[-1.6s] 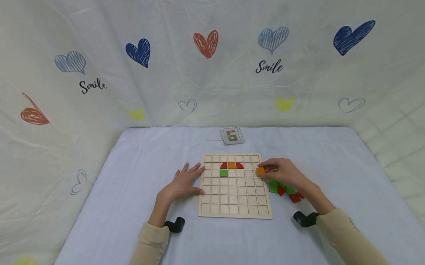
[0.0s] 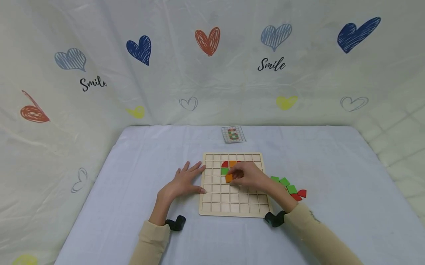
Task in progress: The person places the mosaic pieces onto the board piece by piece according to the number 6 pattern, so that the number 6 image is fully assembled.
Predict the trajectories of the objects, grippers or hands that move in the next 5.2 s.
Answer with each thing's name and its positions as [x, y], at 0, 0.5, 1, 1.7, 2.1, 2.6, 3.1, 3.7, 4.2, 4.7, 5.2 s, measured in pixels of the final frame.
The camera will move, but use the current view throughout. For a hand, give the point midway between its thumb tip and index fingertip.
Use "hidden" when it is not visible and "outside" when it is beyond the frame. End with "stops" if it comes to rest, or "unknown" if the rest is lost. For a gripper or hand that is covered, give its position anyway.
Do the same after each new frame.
right hand: [235, 180] [231, 181] [232, 182] [245, 178] [258, 179] [272, 180] [279, 179] [279, 180] [279, 180] [275, 181] [270, 182]

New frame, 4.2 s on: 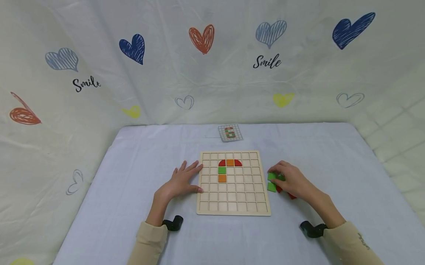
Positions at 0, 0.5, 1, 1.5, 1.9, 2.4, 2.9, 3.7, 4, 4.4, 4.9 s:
green square tile: [272, 177] [270, 177] [264, 178] [248, 177] [240, 176] [233, 178] stops
right hand: [276, 178] [272, 179] [268, 180] [253, 179] [246, 178] [239, 180] [236, 180] [249, 181] [258, 182] [272, 182] [282, 188]

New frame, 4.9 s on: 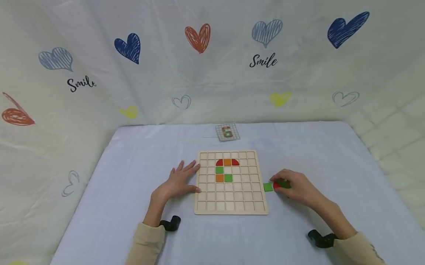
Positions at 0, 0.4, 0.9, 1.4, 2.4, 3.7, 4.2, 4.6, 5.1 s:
red quarter-circle tile: [276, 185] [277, 186] [276, 185] [276, 184] [276, 182] [264, 168] [251, 171] [243, 173] [237, 178]
right hand: [279, 186] [281, 187] [280, 187] [280, 187] [279, 187] [265, 172] [253, 175] [245, 176] [241, 177]

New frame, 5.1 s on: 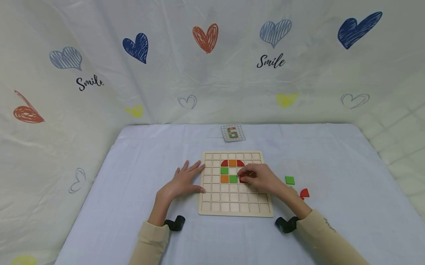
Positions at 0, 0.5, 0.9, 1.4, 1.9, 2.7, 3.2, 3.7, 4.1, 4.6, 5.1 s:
green square tile: [273, 190] [273, 190] [273, 190] [273, 190] [273, 190] [273, 188] [270, 184] [252, 180] [249, 180] [246, 182] [245, 186]
right hand: [246, 178] [247, 178] [253, 177] [270, 180] [279, 187] [276, 190] [274, 185] [259, 181] [255, 181] [253, 184] [251, 188]

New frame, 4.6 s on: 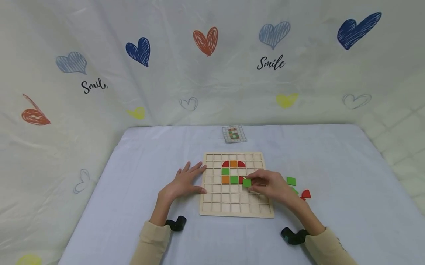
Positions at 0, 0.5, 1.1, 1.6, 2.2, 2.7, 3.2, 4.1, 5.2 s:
red quarter-circle tile: [306, 194] [306, 194] [306, 194] [306, 194] [306, 194] [306, 194] [306, 194] [301, 184] [300, 183]
right hand: [253, 185] [251, 189] [250, 190] [257, 185] [278, 179] [294, 180] [310, 190] [307, 187] [307, 186]

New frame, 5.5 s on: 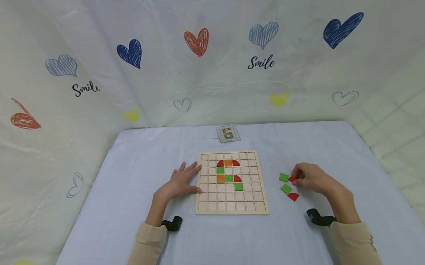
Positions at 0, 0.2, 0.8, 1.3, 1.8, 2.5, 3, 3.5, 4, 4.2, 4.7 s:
red quarter-circle tile: [293, 179] [293, 179] [292, 179] [292, 179] [293, 179] [292, 170] [285, 167] [271, 175] [260, 177] [256, 180] [245, 190]
right hand: [300, 182] [299, 181] [297, 182] [299, 182] [299, 182] [296, 175] [288, 173] [276, 173] [265, 177] [260, 180] [249, 190]

